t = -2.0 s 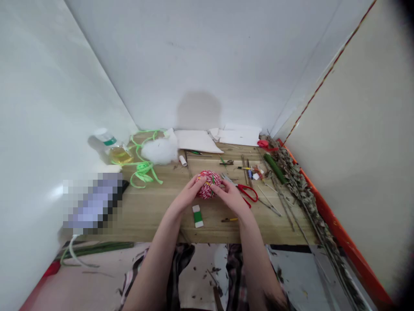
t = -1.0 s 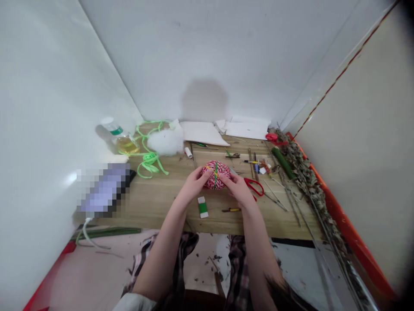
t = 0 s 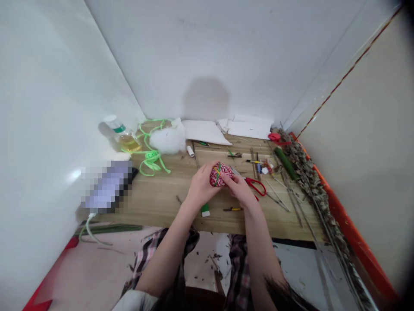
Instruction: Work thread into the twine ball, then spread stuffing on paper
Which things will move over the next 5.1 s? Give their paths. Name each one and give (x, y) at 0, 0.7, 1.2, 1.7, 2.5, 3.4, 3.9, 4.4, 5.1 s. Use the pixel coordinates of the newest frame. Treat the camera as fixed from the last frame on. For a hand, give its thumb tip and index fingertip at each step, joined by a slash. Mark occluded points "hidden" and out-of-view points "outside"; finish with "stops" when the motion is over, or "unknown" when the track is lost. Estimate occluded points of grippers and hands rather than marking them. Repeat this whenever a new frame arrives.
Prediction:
left hand: (224, 182)/(221, 162) (117, 219)/(99, 208) (117, 203)/(99, 194) (121, 191)/(107, 183) (133, 178)/(122, 167) (119, 190)/(90, 178) (120, 190)/(105, 181) (117, 192)/(100, 182) (169, 197)/(167, 208)

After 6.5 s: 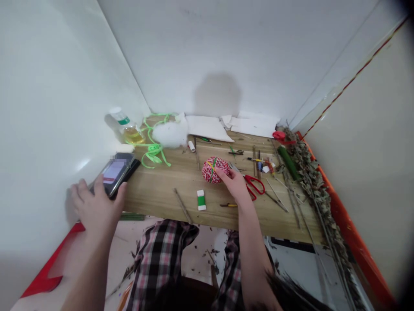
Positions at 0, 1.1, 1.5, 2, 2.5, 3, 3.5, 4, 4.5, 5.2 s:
multicolored twine ball: (215, 170) (215, 171) (215, 171) (215, 171) (215, 170) (217, 170) (220, 169) (209, 167) stops
left hand: (124, 184)/(101, 175) (132, 166)/(122, 158) (125, 177)/(112, 167) (123, 180)/(111, 174) (119, 179)/(102, 172) (197, 176)/(198, 169) (221, 180)/(223, 157) (215, 177)/(209, 157) stops

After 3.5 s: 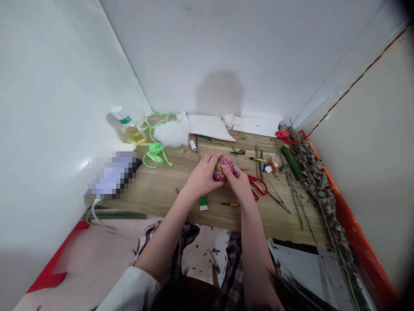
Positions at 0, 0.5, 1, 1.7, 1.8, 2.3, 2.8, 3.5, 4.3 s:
multicolored twine ball: (221, 168) (210, 167) (208, 166) (210, 166) (210, 166) (214, 169) stops
left hand: (222, 180)/(225, 156) (216, 177)/(210, 156) (216, 173)/(207, 156) (217, 174)/(208, 156) (217, 175)/(209, 156) (219, 178)/(214, 159) (206, 182)/(196, 156) (134, 181)/(109, 171) (126, 177)/(99, 168)

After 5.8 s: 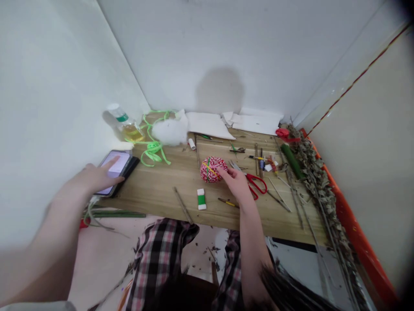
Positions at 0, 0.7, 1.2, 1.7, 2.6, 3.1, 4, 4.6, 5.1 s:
multicolored twine ball: (213, 169) (213, 169) (213, 169) (213, 170) (212, 170) (219, 168) (209, 165) (204, 162) (201, 161)
stick wound with yellow thread: (229, 203) (229, 203) (229, 203) (229, 203) (229, 203) (229, 203) (229, 203) (223, 209) (220, 212)
left hand: (126, 173)/(113, 158) (125, 173)/(110, 158) (125, 175)/(110, 154) (116, 187)/(110, 170) (113, 177)/(110, 165) (221, 187)/(223, 151) (217, 175)/(211, 157) (214, 167)/(204, 155) (208, 161)/(200, 152)
right hand: (217, 168)/(215, 173) (217, 168)/(215, 173) (217, 168)/(215, 173) (217, 169)/(215, 174) (216, 169)/(215, 173) (221, 166)/(218, 168) (219, 167)/(220, 175) (219, 168)/(219, 179) (218, 168)/(221, 180)

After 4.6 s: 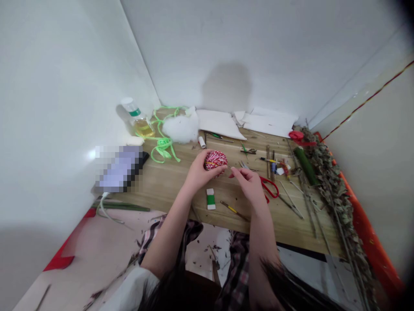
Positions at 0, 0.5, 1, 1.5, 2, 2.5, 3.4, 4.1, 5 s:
multicolored twine ball: (215, 162) (212, 160) (210, 161) (214, 163) (220, 164) (220, 164) (224, 166) (224, 165) (221, 163)
stick wound with yellow thread: (234, 211) (230, 214) (233, 204) (229, 206) (226, 205) (227, 206) (226, 202) (222, 204) (220, 199)
left hand: (226, 167)/(215, 154) (221, 161)/(212, 151) (213, 152)/(213, 152) (213, 153)/(216, 153) (211, 152)/(224, 153) (211, 152)/(215, 151) (224, 158)/(226, 161) (224, 159)/(223, 157) (219, 156)/(224, 156)

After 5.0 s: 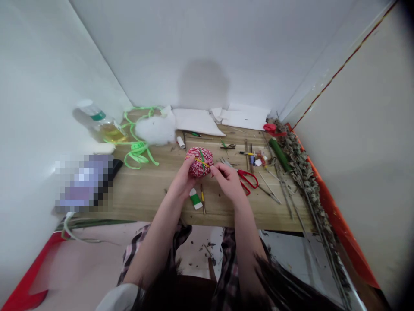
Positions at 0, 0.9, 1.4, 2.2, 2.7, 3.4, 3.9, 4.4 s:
stick wound with yellow thread: (202, 199) (205, 192) stops
left hand: (196, 155)/(202, 155) (198, 156)/(203, 159) (199, 158)/(201, 158) (200, 157)/(201, 155) (201, 158)/(197, 155) (204, 160)/(196, 153) (209, 171)/(193, 155) (208, 170)/(193, 158)

